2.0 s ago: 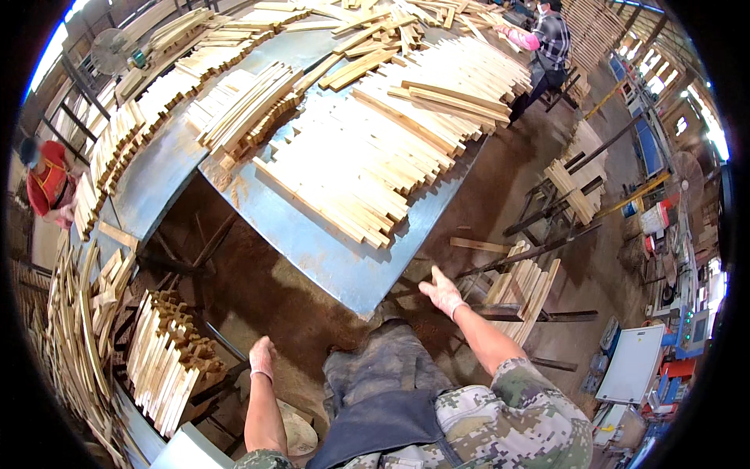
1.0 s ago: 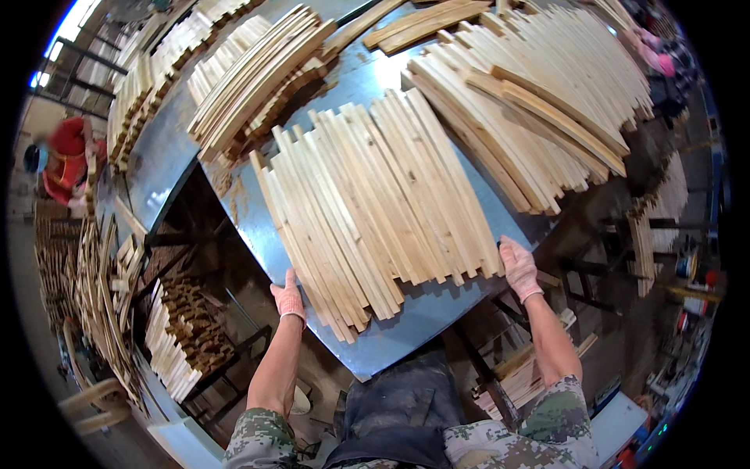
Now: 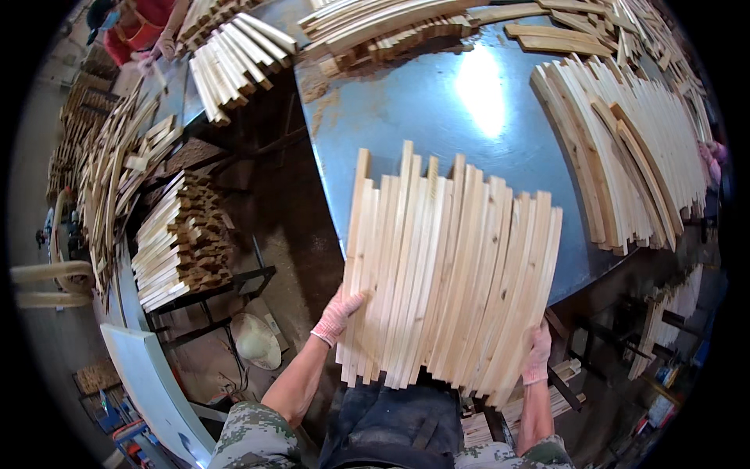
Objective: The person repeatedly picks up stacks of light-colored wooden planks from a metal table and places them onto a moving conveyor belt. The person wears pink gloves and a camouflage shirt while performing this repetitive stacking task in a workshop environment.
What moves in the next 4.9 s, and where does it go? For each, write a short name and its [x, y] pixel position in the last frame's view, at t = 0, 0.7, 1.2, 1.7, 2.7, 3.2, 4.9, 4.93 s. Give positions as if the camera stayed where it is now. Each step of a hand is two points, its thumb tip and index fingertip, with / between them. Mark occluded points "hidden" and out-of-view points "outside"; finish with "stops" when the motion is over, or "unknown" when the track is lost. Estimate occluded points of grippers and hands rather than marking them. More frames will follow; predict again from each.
wide bundle of light wooden planks: [448, 276] [419, 305] [389, 328] [306, 348] outside [186, 460] outside outside
left hand: [366, 296]/[361, 276] [349, 338]/[351, 317] [311, 370]/[319, 345] [267, 414]/[266, 386] outside outside unknown
right hand: [535, 324]/[532, 310] [519, 340]/[508, 323] [517, 344]/[507, 311] [508, 359]/[491, 294] [176, 421]/[184, 410] [146, 405]/[151, 392] outside outside

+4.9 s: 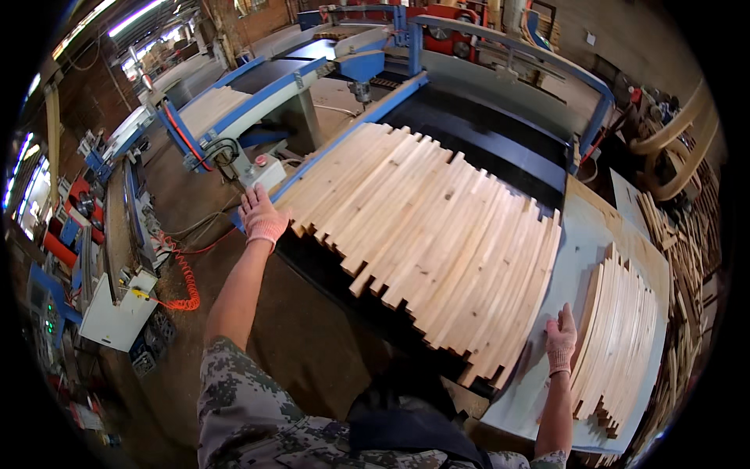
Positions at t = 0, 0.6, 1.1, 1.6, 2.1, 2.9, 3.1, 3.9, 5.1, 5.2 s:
wide bundle of light wooden planks: [613, 338] [613, 338] [613, 338] [613, 338] [613, 338] [591, 336] [593, 334] [587, 325] [649, 352] [649, 352]
left hand: [287, 210]/[256, 183] [262, 197]/[240, 172] [342, 373]/[343, 372] [337, 378]/[334, 377] [419, 370]/[423, 381] [545, 341]/[541, 310] [556, 335]/[547, 305] [530, 326]/[532, 305] outside outside
right hand: [551, 321]/[566, 305] [533, 317]/[555, 303] [535, 310]/[558, 297] [536, 310]/[559, 297] [569, 342]/[593, 329] [643, 348]/[635, 355] [642, 341]/[637, 355] [620, 346]/[621, 346] outside outside

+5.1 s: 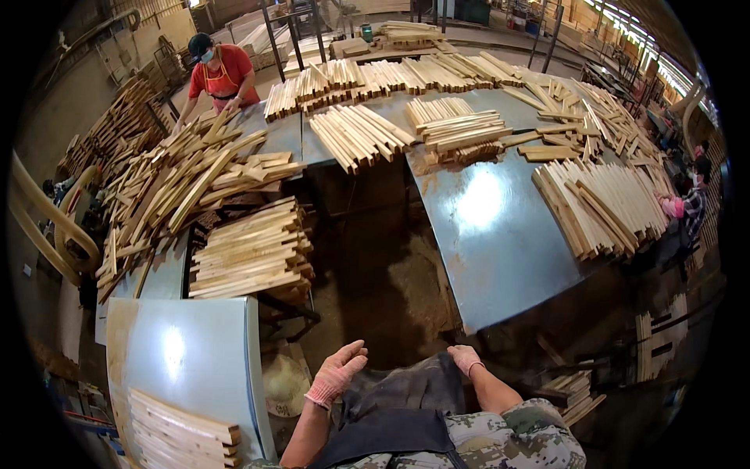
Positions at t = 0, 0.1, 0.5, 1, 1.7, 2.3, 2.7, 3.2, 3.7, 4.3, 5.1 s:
wide bundle of light wooden planks: [178, 434] [178, 434] [178, 434] [178, 434] [178, 434] [178, 434] [178, 434] [178, 434] [178, 434] [178, 434] [163, 442]
narrow bundle of light wooden planks: [359, 134] [359, 134] [359, 134] [359, 134] [349, 141] [348, 142] [342, 141] [251, 205] [223, 349] [168, 357] [175, 367]
left hand: [364, 362]/[362, 347] [366, 350]/[363, 337] [342, 268]/[341, 265] [340, 196]/[339, 200] [344, 159]/[329, 166] [345, 147]/[329, 155] [341, 144]/[322, 152] [262, 220]/[239, 239] [229, 372]/[227, 389] [175, 390]/[164, 402] outside
right hand: [448, 354]/[450, 356] [446, 349]/[450, 353] [431, 321]/[434, 334] [391, 178]/[395, 181] [392, 140]/[396, 146] [375, 138]/[385, 147] [372, 131]/[376, 141] [274, 178]/[279, 181] [221, 316]/[228, 299] [165, 339]/[176, 329] [160, 343]/[167, 322]

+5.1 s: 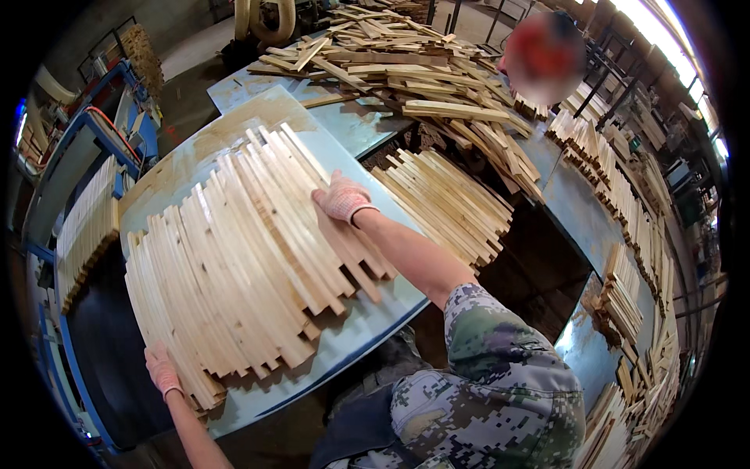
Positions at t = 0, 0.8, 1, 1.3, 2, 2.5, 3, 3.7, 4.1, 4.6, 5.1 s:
wide bundle of light wooden planks: [211, 293] [204, 298] [203, 294] [197, 297] [109, 390] [99, 387] [90, 360] [90, 360] hidden hidden hidden
narrow bundle of light wooden planks: [299, 223] [292, 219] [283, 214] [275, 224] [140, 342] [125, 351] [113, 339] stops
left hand: [161, 342]/[146, 346] [182, 349]/[159, 348] [183, 350]/[161, 346] [166, 353]/[148, 350] [110, 400]/[100, 401] [103, 402]/[98, 404] [134, 411]/[151, 403] [447, 380]/[449, 378] [521, 292]/[518, 299] [518, 238]/[516, 246] [463, 154]/[446, 169]
right hand: [316, 192]/[340, 181] [333, 177]/[354, 164] [336, 175]/[354, 165] [338, 195]/[348, 190] [157, 324]/[168, 329] [120, 349]/[130, 342] [229, 442]/[229, 427] [459, 415]/[452, 413] [521, 373]/[517, 378] [547, 303]/[542, 305] [527, 222]/[519, 225]

